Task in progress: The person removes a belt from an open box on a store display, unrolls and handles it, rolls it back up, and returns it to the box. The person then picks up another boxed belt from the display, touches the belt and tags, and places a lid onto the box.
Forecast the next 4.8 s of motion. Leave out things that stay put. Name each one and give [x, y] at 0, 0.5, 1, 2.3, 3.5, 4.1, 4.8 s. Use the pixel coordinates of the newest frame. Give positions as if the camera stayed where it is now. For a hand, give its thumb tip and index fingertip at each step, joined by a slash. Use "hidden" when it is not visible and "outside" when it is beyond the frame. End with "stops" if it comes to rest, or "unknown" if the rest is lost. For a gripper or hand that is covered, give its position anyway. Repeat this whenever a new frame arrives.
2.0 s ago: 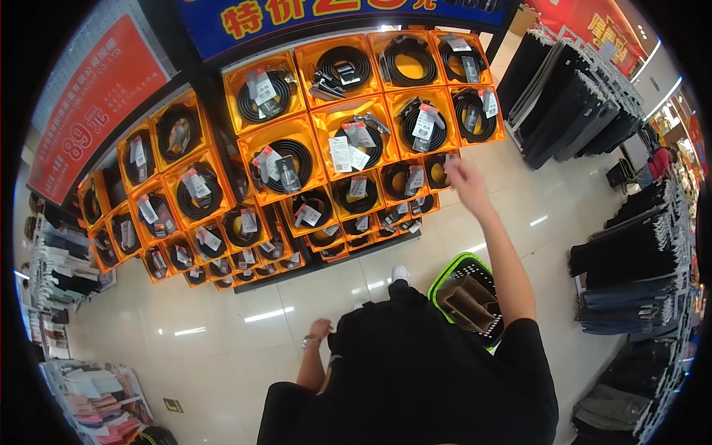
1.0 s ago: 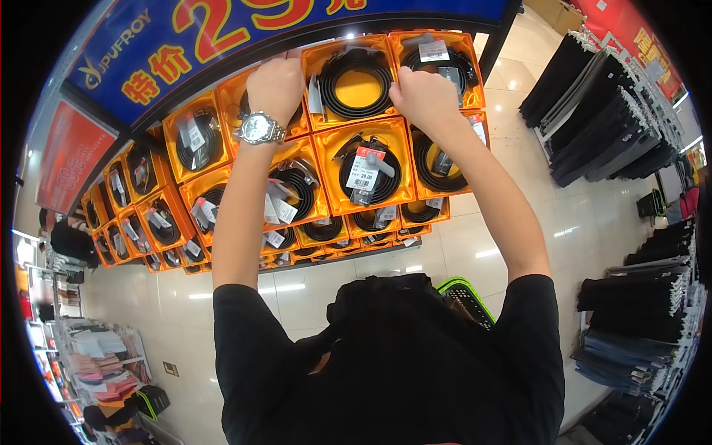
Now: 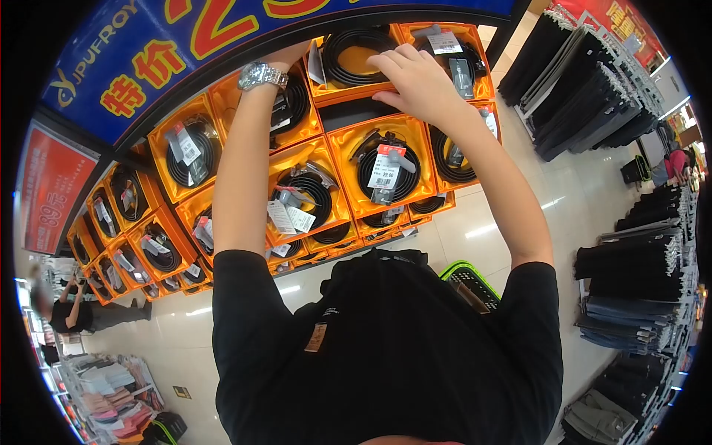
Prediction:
black leather belt: [356, 56] [363, 67] [361, 65] [365, 65] [344, 278] [345, 317] [380, 346]
open orange belt box: [355, 62] [356, 77] [354, 74] [355, 83] [355, 83] hidden hidden
left hand: [316, 14]/[303, 8] [299, 40]/[289, 30] [316, 105]/[313, 95] [326, 129]/[315, 130] [340, 303]/[314, 275] [301, 349]/[280, 323] [310, 348]/[291, 324]
right hand: [381, 92]/[374, 67] [388, 113]/[383, 86] [384, 107]/[379, 85] [367, 92]/[383, 86] [374, 309]/[355, 303] [362, 314]/[361, 293] [352, 353]/[344, 355]

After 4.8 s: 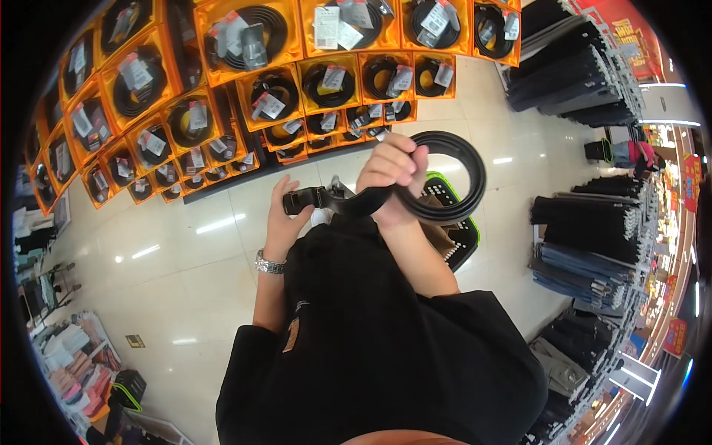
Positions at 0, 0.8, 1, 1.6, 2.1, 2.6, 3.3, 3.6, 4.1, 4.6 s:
black leather belt: [417, 184] [361, 198] [357, 217] [395, 205] [395, 223] [388, 229] [414, 198] [429, 176] [398, 190] [388, 182]
left hand: [312, 208]/[290, 176] [339, 179]/[348, 177] [295, 178]/[309, 178] [173, 236]/[180, 234] [133, 270]/[139, 270] [122, 299]/[126, 300] [190, 246]/[194, 239] [265, 244]/[277, 216] [344, 204]/[366, 174] [340, 204]/[361, 173]
right hand: [429, 147]/[418, 150] [371, 178]/[363, 159] [389, 175]/[382, 160] [484, 168]/[481, 165] [510, 188]/[507, 187] [529, 182]/[527, 184] [590, 200]/[586, 202] [584, 183]/[578, 184] [489, 142]/[468, 155] [462, 157]/[442, 143]

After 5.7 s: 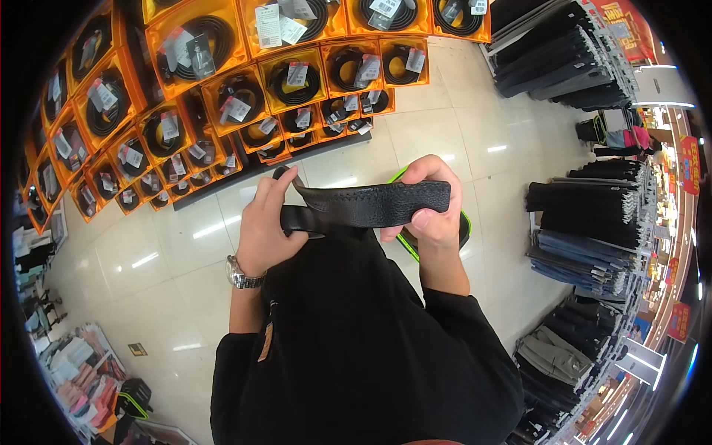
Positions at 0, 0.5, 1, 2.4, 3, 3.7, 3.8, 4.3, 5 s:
black leather belt: [356, 207] [354, 234] [353, 250] [422, 186] [445, 173] [452, 198] [457, 200] [442, 192] [398, 188]
left hand: [292, 225]/[294, 171] [293, 259]/[286, 196] [322, 213]/[308, 181] [395, 176]/[384, 153] [407, 148]/[406, 161] unknown
right hand: [414, 219]/[402, 178] [416, 248]/[397, 201] [396, 278]/[378, 229] [407, 164]/[415, 130] [468, 173]/[467, 176] [474, 173]/[471, 161] [475, 176]/[472, 164] [448, 169]/[445, 157] [435, 189]/[427, 170]

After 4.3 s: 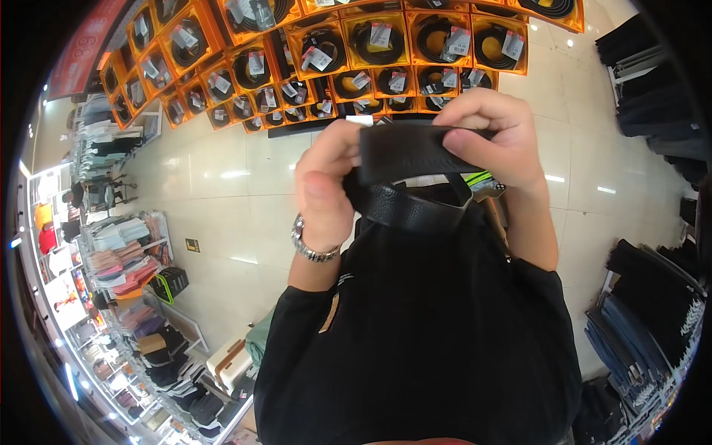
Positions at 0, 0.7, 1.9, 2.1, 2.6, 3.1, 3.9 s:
black leather belt: [409, 167] [395, 158] [396, 127] [424, 92] [405, 146] [405, 120] [365, 133]
left hand: [327, 171]/[374, 135] [323, 139]/[366, 120] [282, 146]/[330, 120] [281, 146]/[341, 117] [344, 135]/[390, 82] [272, 138]/[307, 87] [197, 182]/[210, 173]
right hand: [440, 144]/[437, 127] [460, 178]/[458, 154] [487, 132]/[493, 130] [499, 116]/[505, 106] [435, 146]/[440, 124] [486, 112]/[485, 99] [483, 106]/[478, 85]

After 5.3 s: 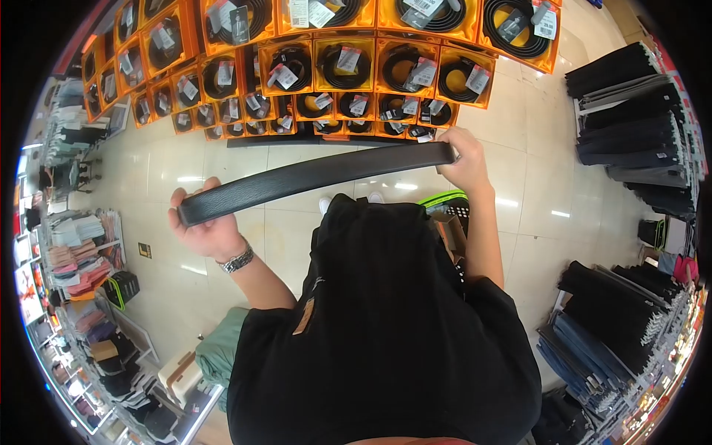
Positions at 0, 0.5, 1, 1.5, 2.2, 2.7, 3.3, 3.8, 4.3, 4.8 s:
black leather belt: [323, 171] [342, 163] [323, 196] [322, 163] [351, 154] [353, 161] [367, 157] [374, 155] [341, 162] [305, 166]
left hand: [168, 207]/[174, 206] [178, 202]/[188, 167] [314, 238]/[310, 151] [265, 164]/[293, 126] [225, 141]/[238, 121] [271, 152]/[285, 141] [321, 153]/[341, 129] [270, 136]/[296, 129] [237, 143]/[252, 147] [250, 142]/[284, 142]
right hand: [438, 152]/[442, 144] [446, 158]/[456, 148] [358, 193]/[367, 167] [363, 190]/[358, 144] [419, 185]/[432, 141] [420, 181]/[423, 146] [419, 174]/[424, 155] [455, 173]/[463, 159] [411, 183]/[422, 169] [346, 185]/[348, 165]

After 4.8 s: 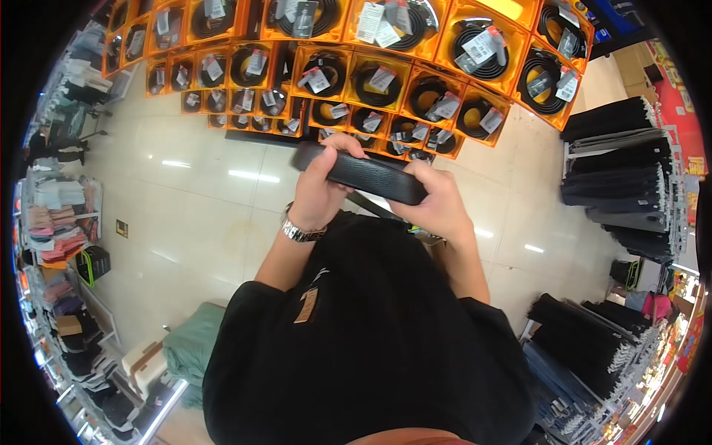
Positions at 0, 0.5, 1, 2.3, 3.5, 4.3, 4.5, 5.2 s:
black leather belt: [367, 176] [324, 159] [321, 149] [343, 157] [323, 149] [308, 148] [303, 156] [293, 148]
left hand: [321, 141]/[352, 149] [247, 123]/[271, 130] [239, 110]/[259, 109] [259, 122]/[286, 114] [206, 118]/[216, 93] [192, 140]/[195, 100] [192, 149]/[202, 108] [193, 190]/[282, 127]
right hand: [396, 200]/[404, 183] [403, 197]/[412, 180] [384, 183]/[395, 167] [413, 187]/[424, 174] [454, 192]/[462, 188] [459, 188]/[466, 180] [462, 184]/[467, 176] [412, 180]/[432, 139]

